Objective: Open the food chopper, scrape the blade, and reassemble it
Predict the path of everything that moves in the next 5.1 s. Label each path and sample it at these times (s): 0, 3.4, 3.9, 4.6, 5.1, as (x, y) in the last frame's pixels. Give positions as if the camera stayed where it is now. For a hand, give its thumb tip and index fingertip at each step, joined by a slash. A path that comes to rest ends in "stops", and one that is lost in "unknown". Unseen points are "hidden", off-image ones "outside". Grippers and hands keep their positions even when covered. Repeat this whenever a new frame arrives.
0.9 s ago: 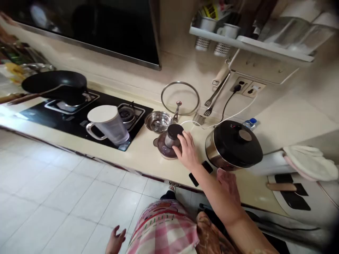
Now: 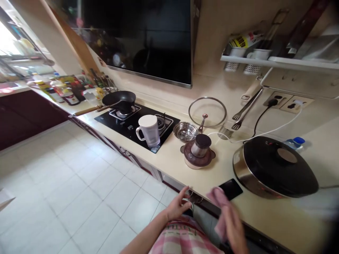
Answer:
pink cloth: (221, 210) (169, 151) stops
left hand: (190, 205)/(190, 194) (129, 164)/(130, 166) (172, 132)/(174, 133) (178, 134)/(177, 136) (178, 147)/(176, 151)

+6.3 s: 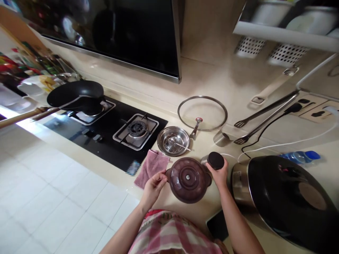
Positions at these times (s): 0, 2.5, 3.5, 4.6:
translucent purple chopper lid: (189, 179) (221, 180) (218, 179) (205, 174)
left hand: (168, 178)/(167, 181) (184, 188)/(187, 189) (181, 184)/(185, 182) (177, 175)/(178, 167)
right hand: (208, 163)/(221, 157) (235, 183)/(225, 179) (232, 182)/(224, 180) (231, 181)/(231, 184)

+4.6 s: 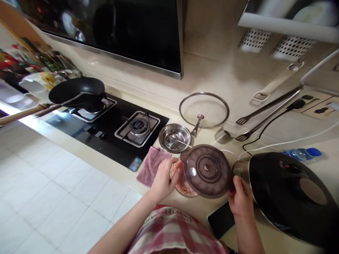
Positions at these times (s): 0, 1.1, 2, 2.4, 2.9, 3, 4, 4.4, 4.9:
translucent purple chopper lid: (207, 170) (190, 176) (189, 174) (189, 178) (190, 180) (189, 182) (183, 186) (199, 155) (191, 176)
clear chopper bowl of minced meat: (185, 179) hidden hidden (189, 181) (189, 184) (187, 186) (182, 190) (193, 171) (190, 182)
left hand: (179, 171)/(181, 163) (160, 164)/(164, 158) (172, 163)/(171, 158) (172, 163)/(171, 159) (168, 159)/(168, 150) (170, 158)/(170, 151) (167, 159)/(168, 151) (174, 129)/(179, 127) (175, 157)/(175, 148)
right hand: (233, 177)/(233, 180) (217, 180)/(217, 183) (209, 172)/(206, 171) (208, 173)/(206, 177) (206, 173)/(201, 179) (209, 174)/(202, 178) (205, 176)/(200, 180) (218, 149)/(222, 160) (213, 170)/(210, 174)

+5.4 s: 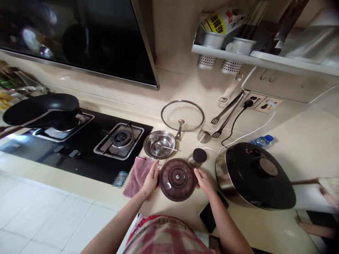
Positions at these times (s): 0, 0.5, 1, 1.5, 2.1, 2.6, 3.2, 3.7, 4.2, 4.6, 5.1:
steel chopper motor unit with dark top: (198, 157) (199, 155) (184, 171) (179, 176) (176, 174) (186, 170) (197, 174) (179, 172) stops
left hand: (160, 167)/(159, 161) (140, 176)/(139, 171) (140, 181)/(141, 177) (152, 175)/(154, 167) (156, 171)/(157, 162) (160, 174)/(162, 161) (170, 179)/(177, 161) (162, 172)/(162, 155) (161, 172)/(161, 156) (151, 173)/(151, 161) (138, 186)/(136, 177)
right hand: (195, 169)/(194, 172) (195, 157)/(209, 146) (182, 177)/(200, 158) (174, 180)/(191, 164) (179, 180)/(184, 157) (187, 173)/(202, 152) (197, 179)/(220, 161) (183, 181)/(189, 154) (182, 181)/(176, 155) (183, 185)/(187, 167) (178, 184)/(185, 169)

